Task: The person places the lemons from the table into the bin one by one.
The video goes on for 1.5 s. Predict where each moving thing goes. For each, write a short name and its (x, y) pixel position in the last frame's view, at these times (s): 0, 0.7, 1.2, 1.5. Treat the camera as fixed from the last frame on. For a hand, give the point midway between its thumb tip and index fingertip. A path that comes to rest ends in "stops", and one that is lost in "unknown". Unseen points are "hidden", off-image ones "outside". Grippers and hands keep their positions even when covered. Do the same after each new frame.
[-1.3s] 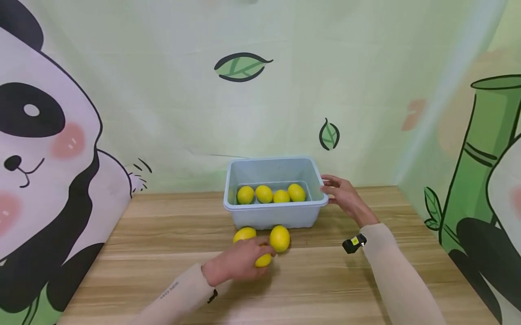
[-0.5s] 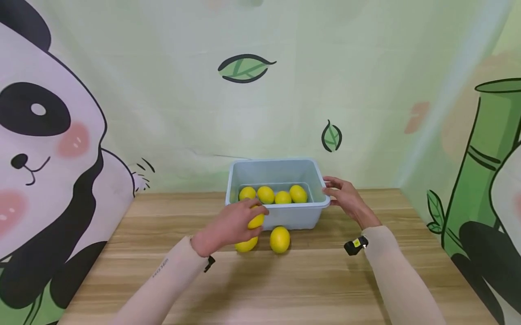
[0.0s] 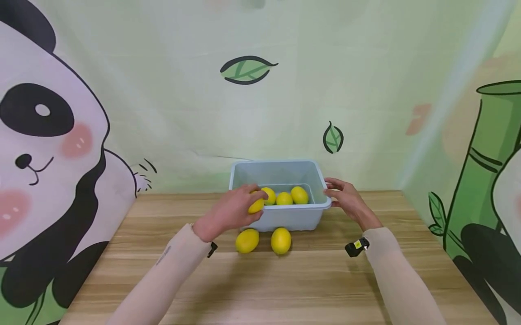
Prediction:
yellow lemon: (255, 204) (262, 180) (262, 169) (260, 164)
left hand: (261, 204) (268, 182) (267, 173) (265, 168)

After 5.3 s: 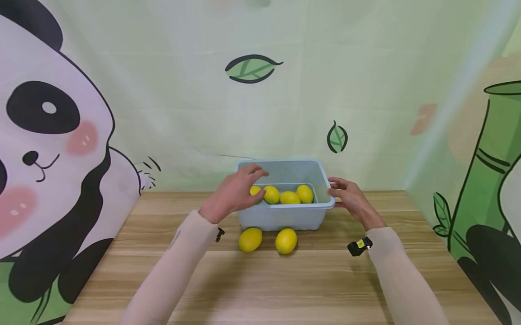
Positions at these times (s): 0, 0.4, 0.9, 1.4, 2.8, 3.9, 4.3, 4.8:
yellow lemon: (251, 239) (251, 239) (251, 239) (251, 239) (253, 242) (252, 251) (253, 246) (256, 236)
left hand: (263, 183) (262, 192) (260, 208) (257, 226) (256, 238) (255, 247) (256, 242) (259, 234)

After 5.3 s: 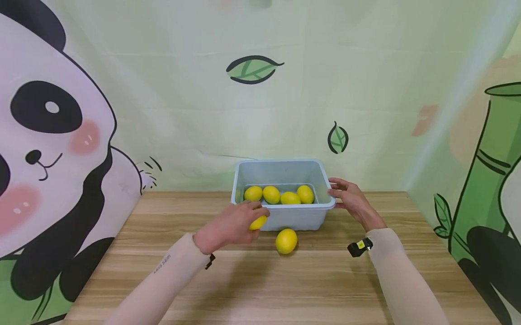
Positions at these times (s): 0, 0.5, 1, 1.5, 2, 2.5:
yellow lemon: (257, 220) (257, 202) (261, 187) (264, 175) (269, 168) (269, 164)
left hand: (260, 219) (261, 202) (263, 188) (267, 178) (269, 172) (270, 169)

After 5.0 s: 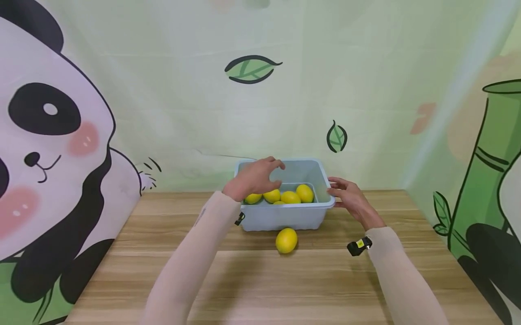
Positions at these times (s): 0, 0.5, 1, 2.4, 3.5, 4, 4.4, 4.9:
yellow lemon: (287, 240) (287, 240) (287, 240) (289, 239) (286, 251) (286, 248) (286, 238) (283, 223)
left hand: (278, 176) (281, 183) (289, 199) (293, 231) (286, 250) (286, 246) (287, 237) (283, 222)

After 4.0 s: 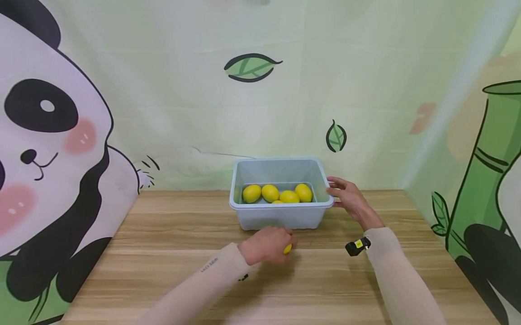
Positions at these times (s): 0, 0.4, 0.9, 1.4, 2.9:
yellow lemon: (285, 247) (284, 238) (281, 222) (282, 202) (275, 169)
left hand: (284, 246) (285, 236) (281, 221) (283, 204) (276, 176)

